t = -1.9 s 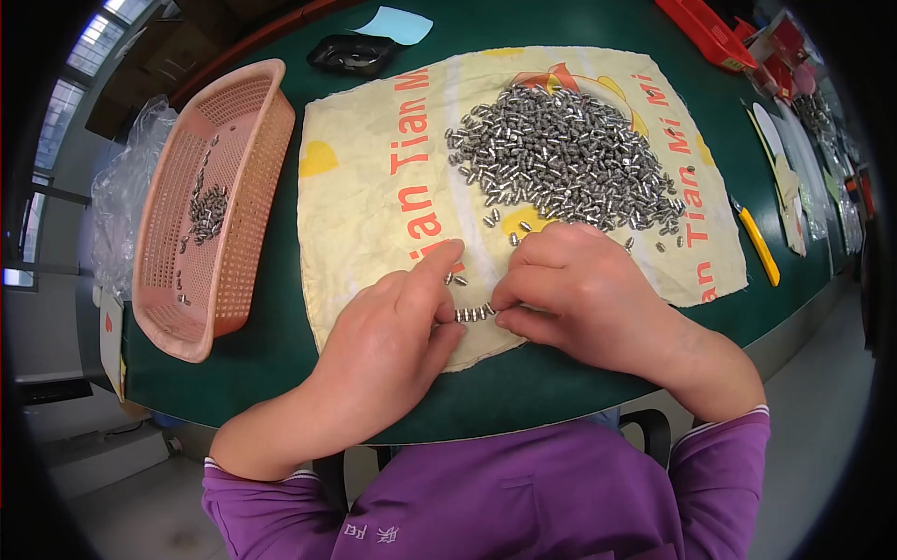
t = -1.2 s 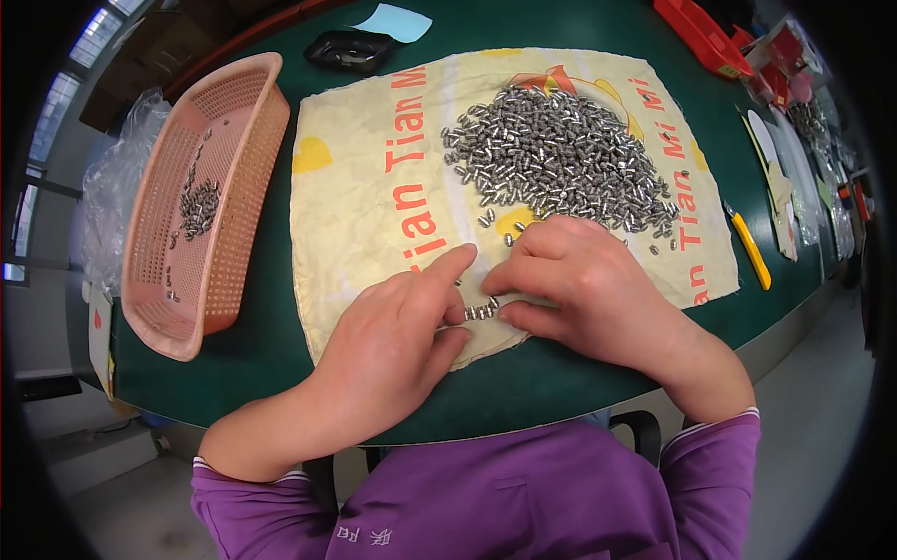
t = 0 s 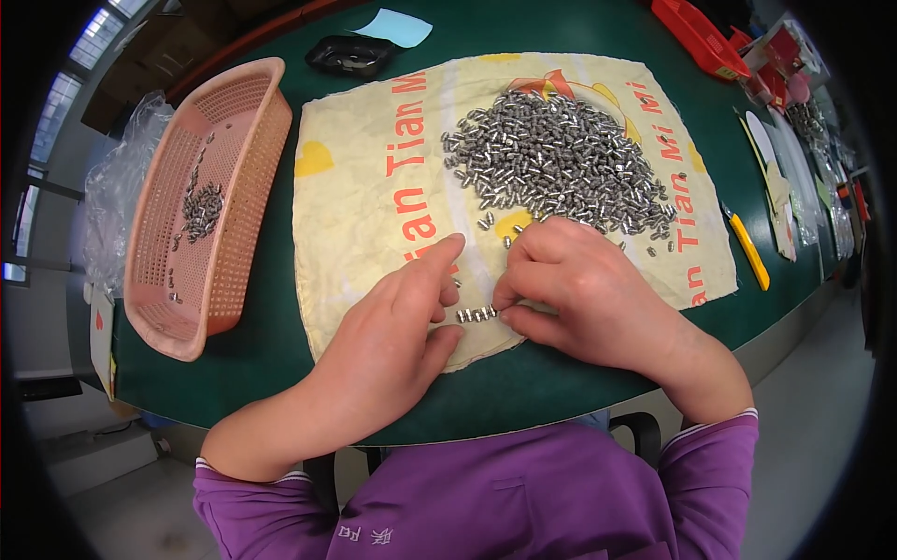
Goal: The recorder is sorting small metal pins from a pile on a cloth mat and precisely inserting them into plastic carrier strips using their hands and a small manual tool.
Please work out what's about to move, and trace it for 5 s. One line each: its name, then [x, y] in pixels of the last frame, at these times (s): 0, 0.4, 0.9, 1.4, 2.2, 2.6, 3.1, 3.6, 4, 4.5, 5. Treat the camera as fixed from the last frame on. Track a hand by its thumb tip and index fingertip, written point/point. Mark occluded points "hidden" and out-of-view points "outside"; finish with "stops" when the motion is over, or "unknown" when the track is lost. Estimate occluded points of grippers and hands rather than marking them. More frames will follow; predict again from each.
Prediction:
small bunch of silver metal pins: [476, 315] [474, 316] [472, 315] [478, 325] [476, 324] [476, 326] [465, 320] [452, 313] [442, 308] [446, 320] [440, 290]
left hand: [447, 334]/[459, 241] [448, 335]/[458, 241] [457, 325]/[465, 238] [462, 335]/[476, 244] [445, 336]/[470, 250] [448, 346]/[468, 248] [421, 306]/[440, 234] [436, 285]/[449, 246] [434, 254]/[480, 294] [447, 275]/[479, 302] [471, 296]/[476, 286]
right hand: [516, 310]/[518, 301] [513, 313]/[518, 303] [499, 323]/[505, 305] [496, 331]/[506, 313] [500, 334]/[502, 313] [500, 337]/[500, 317] [482, 347]/[476, 330] [490, 312]/[480, 298] [494, 284]/[484, 259] [505, 291]/[511, 275] [488, 303]/[482, 281]

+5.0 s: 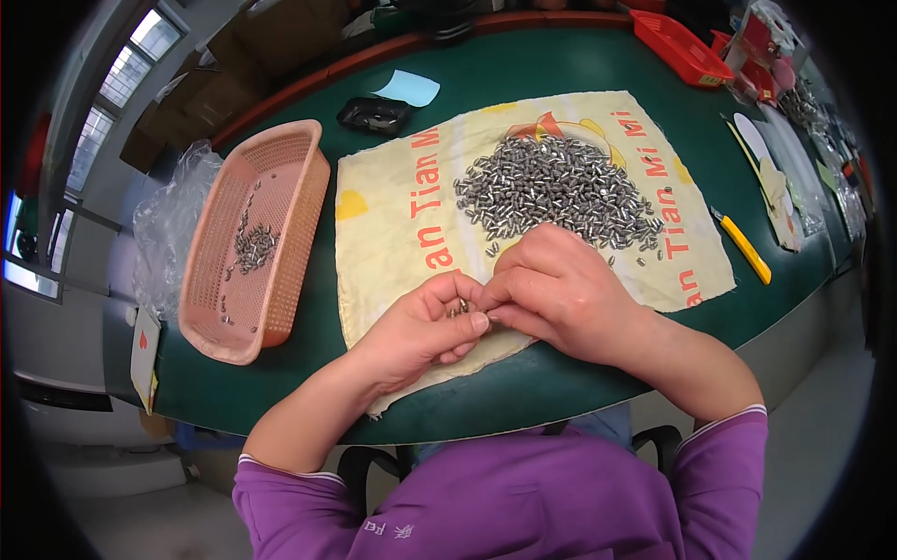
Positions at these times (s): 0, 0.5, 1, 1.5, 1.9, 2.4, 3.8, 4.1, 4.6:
left hand: [483, 311]/[488, 304] [470, 304]/[482, 297] [223, 238]/[225, 213] [449, 281]/[453, 253] [488, 280]/[486, 260] [460, 255]/[480, 245] unknown
right hand: [497, 316]/[489, 296] [514, 270]/[507, 244] [530, 265]/[529, 256] [516, 279]/[515, 270] [509, 278]/[503, 268] [530, 264]/[523, 252] [552, 306]/[549, 295] [528, 277]/[528, 266] [508, 289]/[508, 272]

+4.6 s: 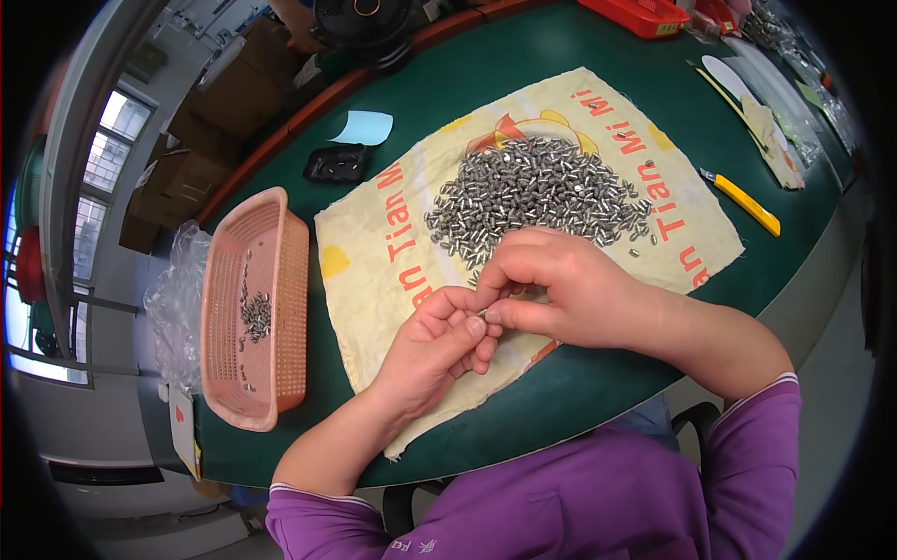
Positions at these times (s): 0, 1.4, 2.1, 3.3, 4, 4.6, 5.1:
left hand: [475, 317]/[484, 299] [456, 300]/[474, 306] [461, 305]/[479, 293] [449, 330]/[474, 260] [470, 311]/[480, 305] [456, 299]/[478, 307] [453, 296]/[477, 303]
right hand: [493, 315]/[489, 299] [489, 309]/[475, 296] [494, 303]/[481, 291] [500, 284]/[496, 273] [491, 301]/[480, 294] [490, 301]/[476, 288] [492, 294]/[476, 284]

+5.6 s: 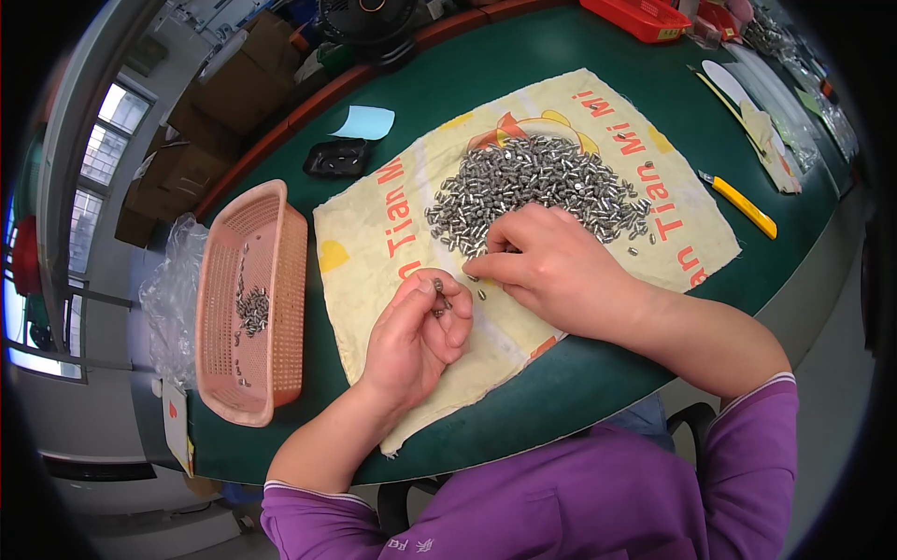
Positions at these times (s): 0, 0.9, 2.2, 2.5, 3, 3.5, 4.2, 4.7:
single silver metal pin: hidden [474, 297] [474, 299] [471, 298] [489, 234] hidden hidden hidden
left hand: [421, 280]/[447, 286] [467, 303]/[481, 288] [468, 308]/[469, 301] [467, 306]/[469, 300] [452, 297]/[459, 300] [456, 300]/[463, 301] [418, 302]/[427, 307] [384, 298]/[400, 305]
right hand: [502, 282]/[482, 271] [482, 296]/[474, 288] [485, 300]/[477, 290] [483, 300]/[474, 287] [498, 241]/[494, 225] [726, 117]/[723, 111] [764, 175]/[761, 170] [766, 134]/[764, 134]

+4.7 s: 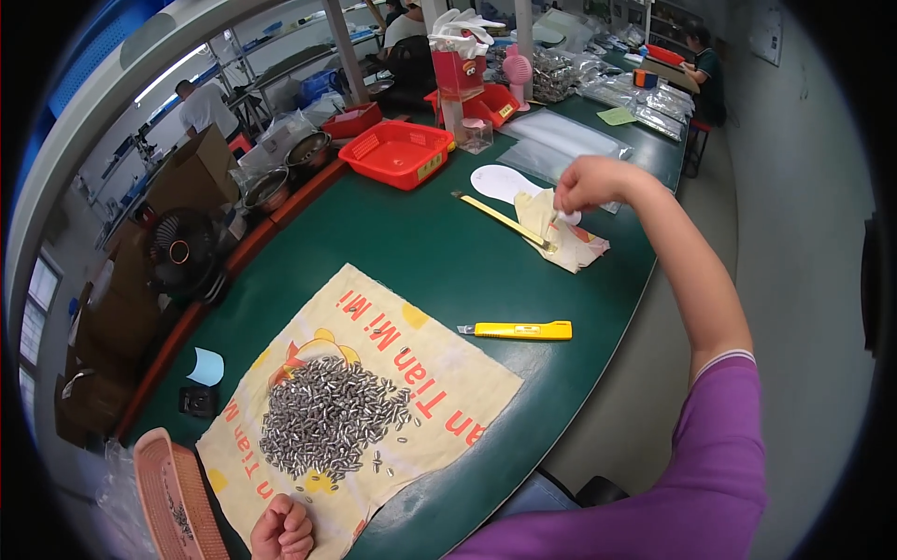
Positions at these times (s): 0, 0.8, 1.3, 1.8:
left hand: [262, 505]/[274, 507] [250, 489]/[273, 498] [259, 483]/[275, 485] [310, 509]/[319, 506]
right hand: [558, 209]/[558, 208] [353, 402]/[346, 393] [337, 493]/[327, 485] [317, 508]/[307, 498]

